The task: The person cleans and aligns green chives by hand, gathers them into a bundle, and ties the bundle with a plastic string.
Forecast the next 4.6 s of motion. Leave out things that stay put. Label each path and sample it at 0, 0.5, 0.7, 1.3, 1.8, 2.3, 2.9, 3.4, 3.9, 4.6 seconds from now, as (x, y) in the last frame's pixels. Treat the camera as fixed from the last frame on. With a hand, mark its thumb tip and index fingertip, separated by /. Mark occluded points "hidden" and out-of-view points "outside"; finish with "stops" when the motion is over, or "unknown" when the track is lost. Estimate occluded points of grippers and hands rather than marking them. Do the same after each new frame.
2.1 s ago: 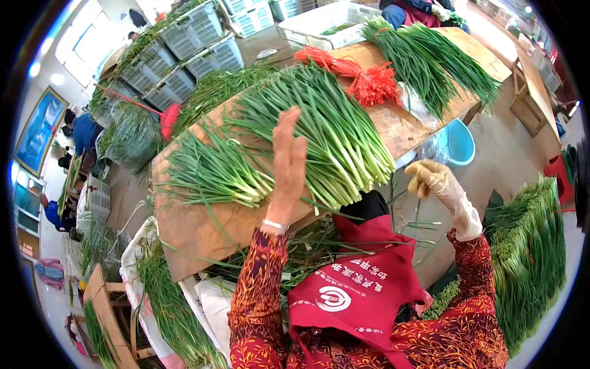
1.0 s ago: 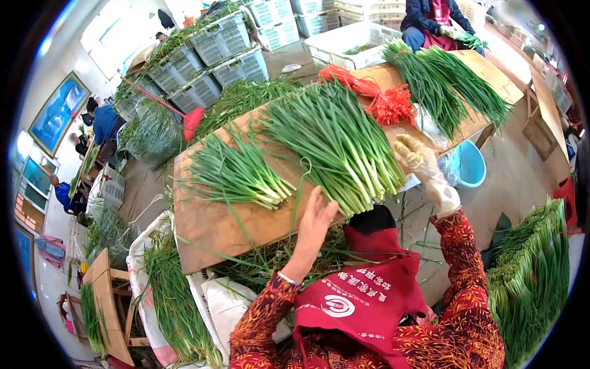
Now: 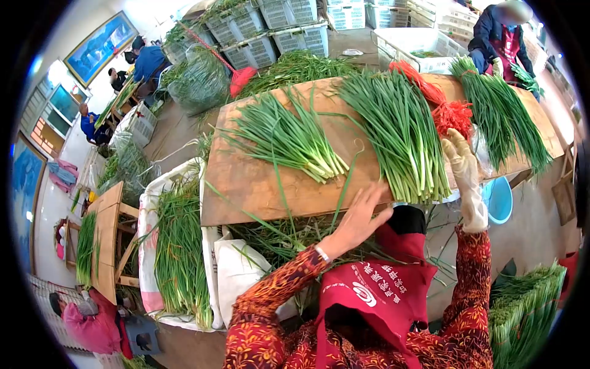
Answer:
small bunch of green chives: hidden hidden hidden (247, 179) (232, 170) (183, 201) (191, 201) (206, 202) (205, 204) (180, 218)
left hand: (391, 215)/(385, 185) (265, 260)/(260, 245) (259, 262)/(260, 249) (262, 188)/(266, 177) (249, 189)/(252, 178) (194, 196)/(194, 188) (206, 198)/(205, 187) (221, 201)/(216, 185) (244, 209)/(231, 191) (194, 218)/(192, 205)
right hand: (445, 142)/(450, 130) (314, 177)/(320, 169) (314, 173)/(322, 164) (293, 208)/(296, 212) (270, 197)/(275, 187) (296, 241)/(298, 239) (252, 221)/(255, 232) (255, 212)/(253, 204) (257, 205)/(254, 215) (274, 269)/(274, 253)

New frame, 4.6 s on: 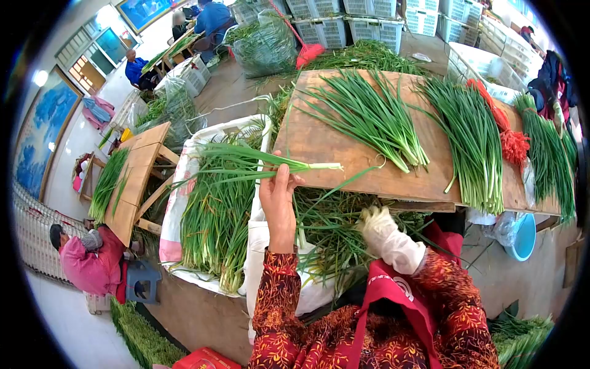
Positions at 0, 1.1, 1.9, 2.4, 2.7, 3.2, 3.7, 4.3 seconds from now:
small bunch of green chives: (263, 163) (330, 149) (215, 172) (327, 161) (342, 148) (327, 150) (338, 146) (337, 143)
left hand: (283, 167)/(279, 153) (349, 178)/(353, 173) (222, 165)/(230, 160) (348, 165)/(353, 158) (363, 156)/(369, 153) (352, 159)/(355, 156) (364, 158)/(366, 153) (359, 163)/(363, 145)
right hand: (348, 240)/(348, 225) (361, 169)/(355, 165) (368, 245)/(370, 236) (413, 160)/(418, 156) (390, 181)/(392, 183) (411, 157)/(419, 153) (385, 186)/(390, 180) (367, 179)/(365, 177)

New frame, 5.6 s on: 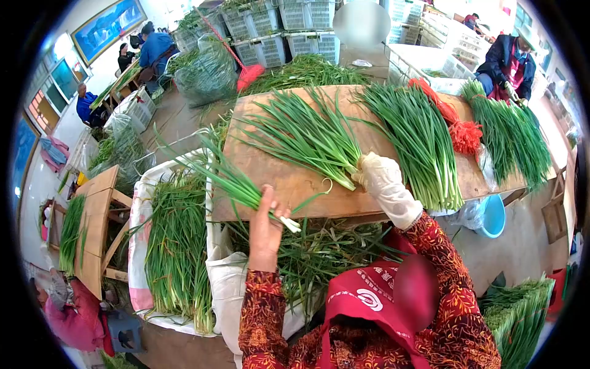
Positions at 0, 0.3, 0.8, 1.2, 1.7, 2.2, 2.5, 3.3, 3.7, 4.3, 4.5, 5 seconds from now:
small bunch of green chives: (240, 187) (270, 184) (276, 179) (272, 185) (255, 197) (261, 207) (225, 192) (232, 193) (176, 201) (246, 189) (258, 186) (269, 182)
left hand: (267, 191)/(269, 189) (305, 196)/(306, 193) (303, 191)/(310, 186) (310, 204)/(311, 201) (298, 219)/(299, 219) (280, 226)/(283, 228) (244, 199)/(250, 199) (255, 204)/(259, 199) (188, 195)/(195, 191) (265, 195)/(270, 192) (281, 189)/(283, 187) (295, 194)/(298, 193)
right hand: (354, 174)/(363, 169) (354, 169)/(363, 169) (325, 207)/(323, 212) (315, 190)/(317, 186) (303, 234)/(298, 226) (291, 277)/(281, 272) (293, 284)/(287, 277) (307, 204)/(301, 201) (323, 251)/(316, 247) (349, 165)/(355, 160) (342, 163)/(345, 165) (309, 214)/(315, 202)

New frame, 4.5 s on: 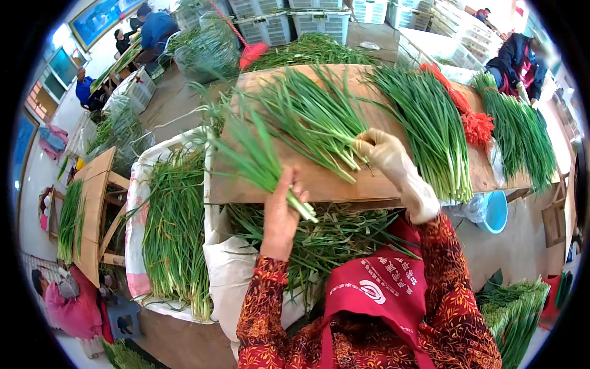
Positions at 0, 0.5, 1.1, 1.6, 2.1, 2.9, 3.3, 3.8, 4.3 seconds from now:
small bunch of green chives: (260, 166) (272, 162) (218, 175) (219, 173) (213, 185) (264, 176) (253, 176) (161, 196) (261, 173)
left hand: (285, 171)/(288, 168) (301, 176)/(304, 175) (237, 174)/(245, 166) (240, 180)/(249, 173) (230, 189)/(238, 182) (304, 191)/(301, 184) (298, 192)/(294, 184) (201, 185)/(193, 167) (306, 182)/(306, 178)
right hand: (352, 145)/(355, 147) (316, 199)/(322, 186) (340, 194)/(331, 186) (296, 210)/(295, 209) (341, 187)/(350, 175) (324, 203)/(324, 204) (321, 190)/(319, 194) (314, 241)/(313, 227) (347, 164)/(354, 163)

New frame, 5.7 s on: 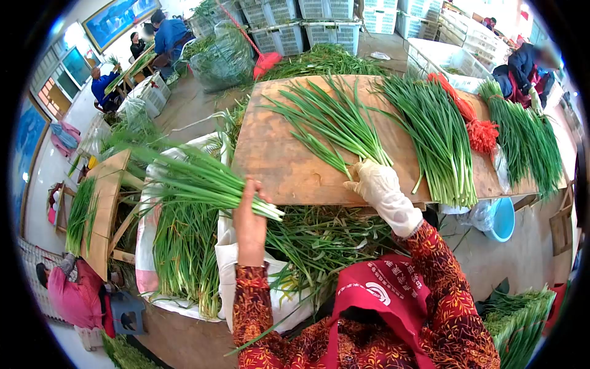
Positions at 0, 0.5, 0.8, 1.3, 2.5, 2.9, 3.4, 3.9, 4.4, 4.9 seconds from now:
small bunch of green chives: (210, 184) (253, 181) (272, 160) (265, 168) (241, 185) (193, 196) (273, 175) (262, 171) (265, 162) (252, 166)
left hand: (249, 184)/(250, 178) (298, 189)/(295, 184) (322, 189)/(317, 180) (313, 194)/(313, 190) (298, 202)/(298, 192) (241, 185)/(233, 170) (315, 183)/(319, 182) (312, 187)/(313, 181) (308, 188)/(308, 179) (286, 190)/(295, 171)
right hand: (345, 186)/(356, 178) (344, 180)/(337, 186) (331, 197)/(328, 198) (324, 184)/(322, 181) (299, 199)/(299, 185) (315, 242)/(319, 242) (371, 159)/(380, 157) (342, 182)/(335, 192) (328, 210)/(328, 201) (351, 190)/(351, 184)

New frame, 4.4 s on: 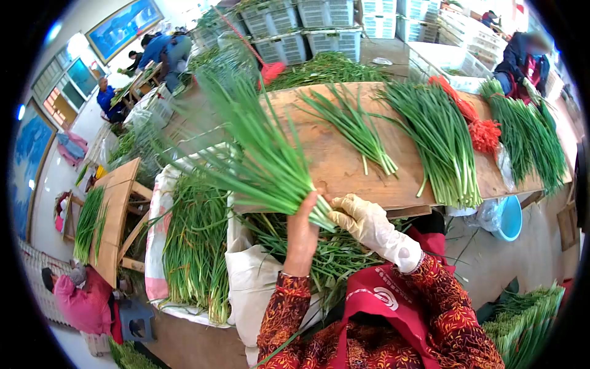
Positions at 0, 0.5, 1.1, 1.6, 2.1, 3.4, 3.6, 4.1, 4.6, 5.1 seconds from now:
small bunch of green chives: (272, 171) (259, 174) (264, 180) (269, 166) (255, 174) (261, 173) (261, 172) (259, 172) (197, 201) (262, 178)
left hand: (315, 195)/(314, 186) (293, 197)/(301, 179) (300, 195)/(302, 201) (315, 187)/(315, 186) (296, 187)/(304, 184) (307, 197)/(305, 190) (308, 198)/(307, 189) (311, 199)/(307, 190) (227, 196)/(228, 172) (309, 191)/(308, 187)
right hand: (334, 216)/(334, 206) (356, 195)/(356, 190) (381, 161)/(388, 161) (332, 203)/(333, 201) (343, 193)/(335, 191) (324, 214)/(330, 209) (327, 211)/(328, 211) (323, 203)/(322, 208) (352, 249)/(348, 236) (382, 159)/(388, 161)

